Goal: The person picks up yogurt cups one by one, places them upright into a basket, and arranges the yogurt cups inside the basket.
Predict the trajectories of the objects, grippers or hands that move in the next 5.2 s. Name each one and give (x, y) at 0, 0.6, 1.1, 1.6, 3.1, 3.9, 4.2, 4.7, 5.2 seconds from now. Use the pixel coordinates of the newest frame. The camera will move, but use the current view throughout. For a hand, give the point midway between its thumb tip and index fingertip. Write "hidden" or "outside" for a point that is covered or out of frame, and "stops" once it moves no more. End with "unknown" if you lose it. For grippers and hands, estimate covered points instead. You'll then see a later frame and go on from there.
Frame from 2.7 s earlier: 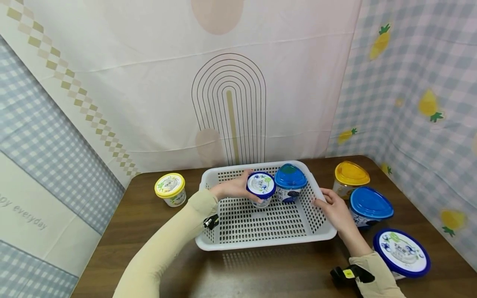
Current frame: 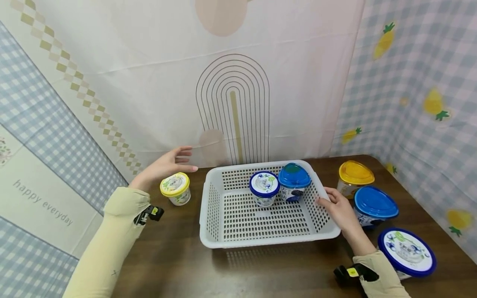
left hand: (197, 157) (180, 159) (175, 170) (175, 178) (177, 183) (178, 184) (178, 184) (176, 185) (175, 177)

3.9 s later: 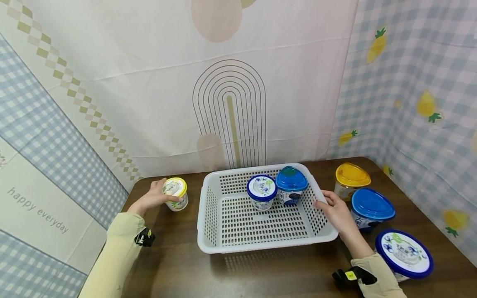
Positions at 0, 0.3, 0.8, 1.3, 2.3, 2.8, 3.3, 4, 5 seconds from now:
round yogurt cup with yellow-rimmed white lid: (176, 194) (176, 194) (175, 194) (173, 187) (184, 164) (205, 166) (219, 174) (228, 186) (232, 193)
left hand: (176, 188) (176, 188) (174, 189) (172, 181) (183, 159) (205, 161) (220, 169) (229, 181) (234, 187)

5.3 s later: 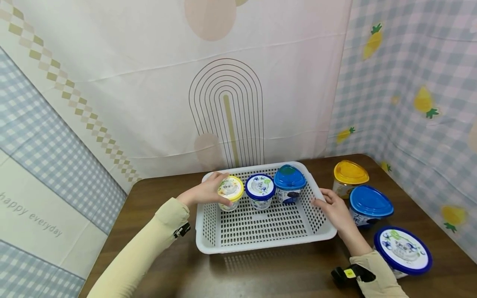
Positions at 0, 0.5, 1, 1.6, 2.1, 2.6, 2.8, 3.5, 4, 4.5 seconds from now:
left hand: (233, 187) (234, 187) (233, 188) (233, 188) (233, 189) (229, 185) (221, 180) (197, 187) (206, 201) (206, 203)

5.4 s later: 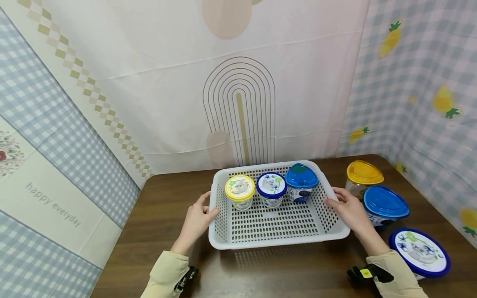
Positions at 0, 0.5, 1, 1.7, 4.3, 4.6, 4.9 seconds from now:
round yogurt cup with blue-rimmed white lid: (417, 254) (417, 254) (417, 254) (417, 254) (413, 255) (414, 250) (415, 244)
right hand: (328, 192) (330, 191) (347, 190) (401, 202) (422, 250) unknown

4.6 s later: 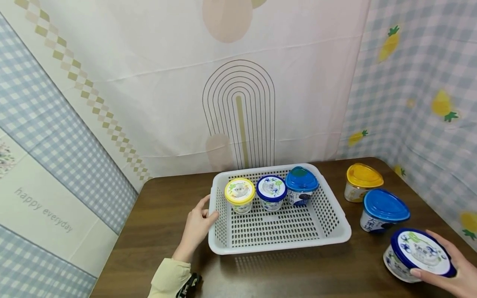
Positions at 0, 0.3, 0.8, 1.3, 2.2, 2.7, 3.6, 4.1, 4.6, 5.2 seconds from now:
round yogurt cup with blue-rimmed white lid: (416, 253) (417, 247) (403, 222) (383, 202) (318, 189) (293, 193) (264, 201) (254, 202) (250, 211) (247, 217)

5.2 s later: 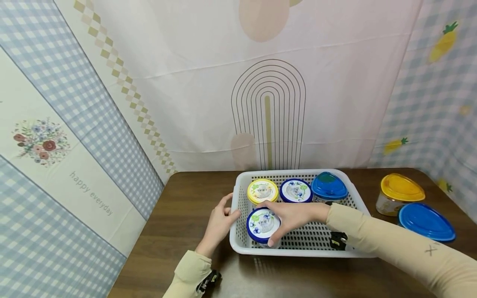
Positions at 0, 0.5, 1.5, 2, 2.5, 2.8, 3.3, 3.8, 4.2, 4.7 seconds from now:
right hand: (263, 222) (263, 220) (263, 216) (270, 209) (283, 201) (293, 200) (315, 198) (351, 196) (380, 196) (402, 206)

